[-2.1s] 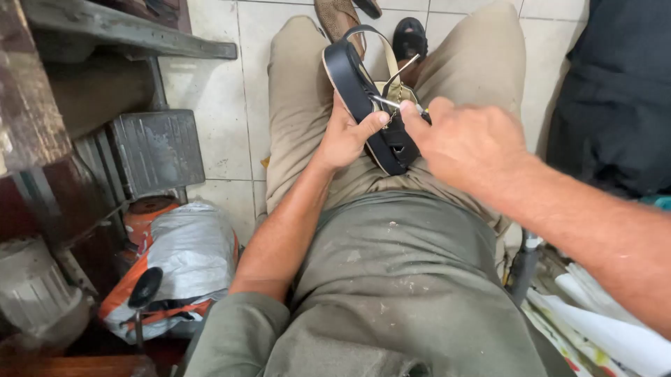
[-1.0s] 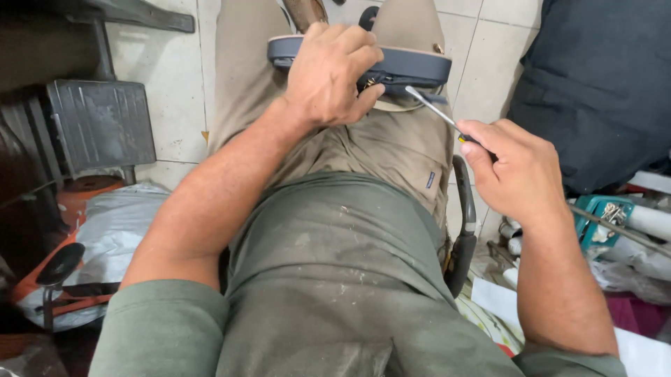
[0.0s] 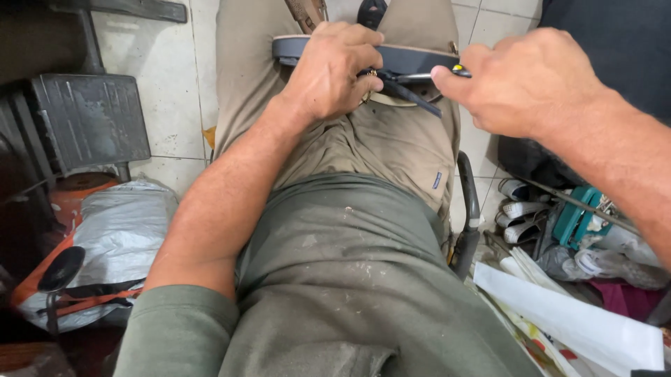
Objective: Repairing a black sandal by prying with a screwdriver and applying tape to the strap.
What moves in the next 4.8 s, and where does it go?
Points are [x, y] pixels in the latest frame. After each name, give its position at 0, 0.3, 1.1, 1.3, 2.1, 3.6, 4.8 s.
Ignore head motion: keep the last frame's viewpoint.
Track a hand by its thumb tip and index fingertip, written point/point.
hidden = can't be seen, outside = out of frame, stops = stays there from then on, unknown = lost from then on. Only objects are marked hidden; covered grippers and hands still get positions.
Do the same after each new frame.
yellow and black screwdriver: [455, 71] [428, 83] [436, 72] [418, 96] [445, 87] [428, 104] [405, 115]
left hand: [382, 85]/[377, 68] [381, 86]/[378, 70] [380, 78]/[372, 67] [378, 73]/[371, 60] [384, 62]/[376, 53] [380, 69]/[362, 65] [360, 120]/[368, 44]
right hand: [481, 96]/[445, 76] [462, 100]/[434, 88] [455, 90]/[433, 76] [431, 103]/[413, 91] [451, 94]/[430, 85] [421, 111]/[422, 100] [411, 143]/[410, 114]

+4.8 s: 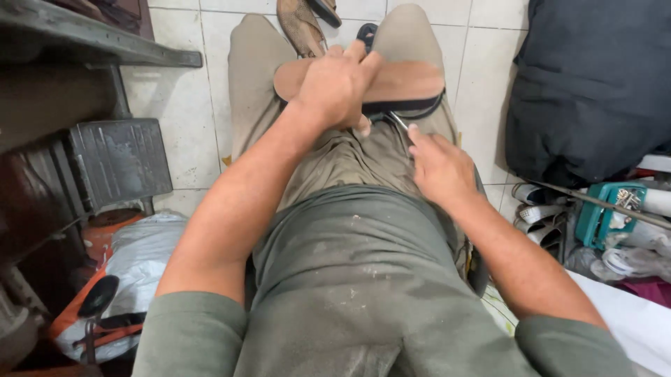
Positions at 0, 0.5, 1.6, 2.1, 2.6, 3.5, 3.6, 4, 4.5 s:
black platform sandal: [367, 86] [374, 66] [353, 114] [348, 98] [342, 81] [347, 90] [344, 88] [344, 78] [341, 76]
yellow and black screwdriver: [407, 129] [405, 192] [402, 188] [402, 188] [424, 188] [383, 112] [377, 104] [375, 51] [371, 58]
left hand: [366, 137]/[366, 69] [388, 98]/[354, 62] [369, 47]/[368, 48] [367, 50]/[348, 28] [313, 56]/[283, 44] [322, 83]/[305, 80] [318, 77]/[303, 79] [313, 69]/[299, 78] [315, 71]/[302, 74]
right hand: [415, 153]/[412, 127] [406, 201]/[412, 184] [359, 116]/[384, 124] [368, 134]/[368, 96] [441, 192]/[444, 193] [397, 128]/[391, 109] [389, 119]/[380, 101] [377, 54]/[378, 45] [377, 57]/[390, 62]

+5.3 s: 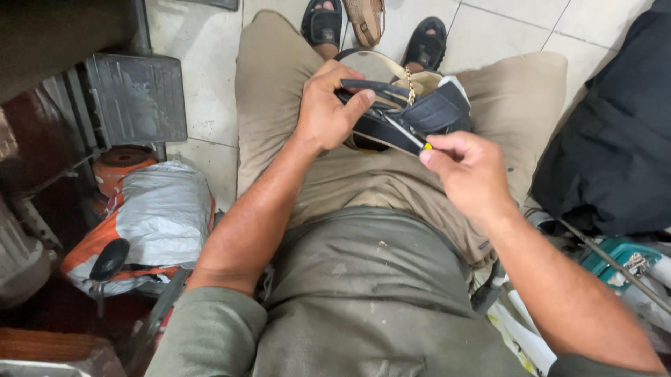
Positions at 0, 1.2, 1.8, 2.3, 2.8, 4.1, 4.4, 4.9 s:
yellow and black screwdriver: [426, 146] [430, 135] [421, 133] [423, 118] [417, 103] [474, 168] [481, 144] [477, 146]
left hand: [368, 91]/[364, 84] [369, 99]/[360, 99] [369, 92]/[358, 96] [366, 95]/[355, 96] [362, 95]/[354, 96] [361, 98]/[351, 98] stops
right hand: [424, 153]/[427, 141] [446, 151]/[437, 134] [436, 161]/[425, 129] [443, 137]/[428, 112] [433, 117]/[434, 115] [483, 179]/[479, 165] [483, 143]/[471, 140] [496, 151]/[480, 146]

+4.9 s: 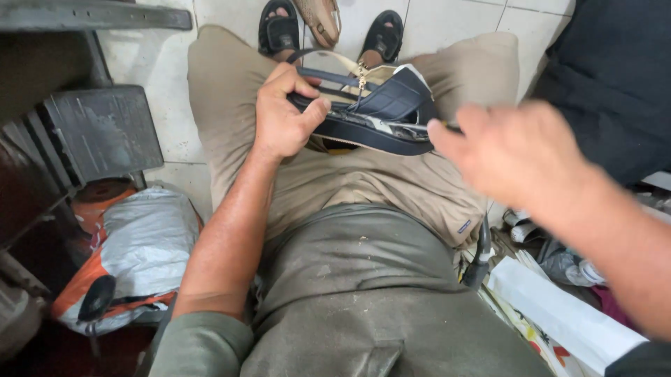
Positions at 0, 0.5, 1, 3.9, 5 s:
black platform sandal: [367, 110] [368, 108] [367, 106] [373, 137] [376, 142]
yellow and black screwdriver: [440, 128] [448, 149] [443, 80] [421, 250] [421, 250]
left hand: [325, 100]/[314, 99] [324, 97]/[310, 96] [322, 97]/[311, 98] [391, 62]/[369, 52] [378, 61]/[372, 40]
right hand: [458, 130]/[443, 128] [453, 155]/[448, 142] [450, 83]/[441, 71] [389, 194]/[398, 194] [388, 194]/[390, 188]

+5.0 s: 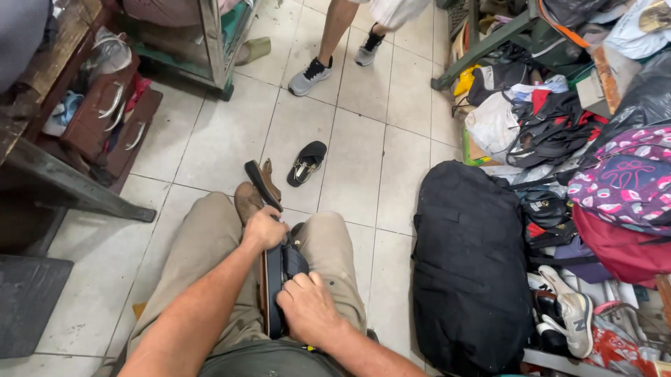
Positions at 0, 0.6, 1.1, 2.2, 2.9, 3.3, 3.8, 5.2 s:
black platform sandal: [279, 274] [278, 284] [267, 253] [290, 224] [291, 250] [295, 280] [290, 282] [287, 284]
left hand: [283, 225]/[280, 217] [283, 235]/[282, 228] [251, 211]/[244, 198] [257, 194]/[246, 187] [249, 262]/[252, 230] [240, 328]/[247, 287] [309, 245]/[315, 231] [312, 234]/[310, 236]
right hand: [285, 310]/[286, 302] [295, 336]/[295, 346] [275, 314]/[283, 290] [343, 237]/[348, 218] [346, 266]/[357, 245] [329, 265]/[333, 270] [319, 269]/[330, 268] [296, 282]/[328, 276]

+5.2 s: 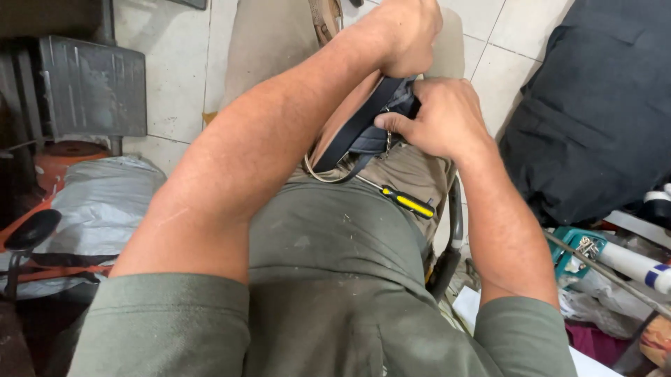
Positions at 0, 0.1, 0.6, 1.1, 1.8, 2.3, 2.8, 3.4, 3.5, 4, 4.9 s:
black platform sandal: [367, 117] [364, 119] [367, 123] [367, 130] [368, 110] [361, 98] [375, 106] [386, 106] [375, 111] [380, 122] [376, 116]
left hand: [410, 48]/[406, 51] [408, 51]/[411, 53] [421, 62]/[419, 55] [417, 74]/[418, 61] [414, 59]/[406, 28] [355, 89]/[367, 99] [354, 87]/[354, 74] [375, 146]/[369, 146] [377, 155]/[371, 143] [385, 164]/[381, 138] [374, 144]/[361, 140]
right hand: [379, 119]/[424, 118] [373, 123]/[410, 129] [384, 125]/[410, 139] [375, 123]/[404, 136] [444, 102]/[448, 67] [426, 110]/[432, 61] [424, 123]/[434, 99] [426, 119]/[437, 107] [427, 127]/[445, 104] [401, 182]/[436, 149] [422, 122]/[448, 96]

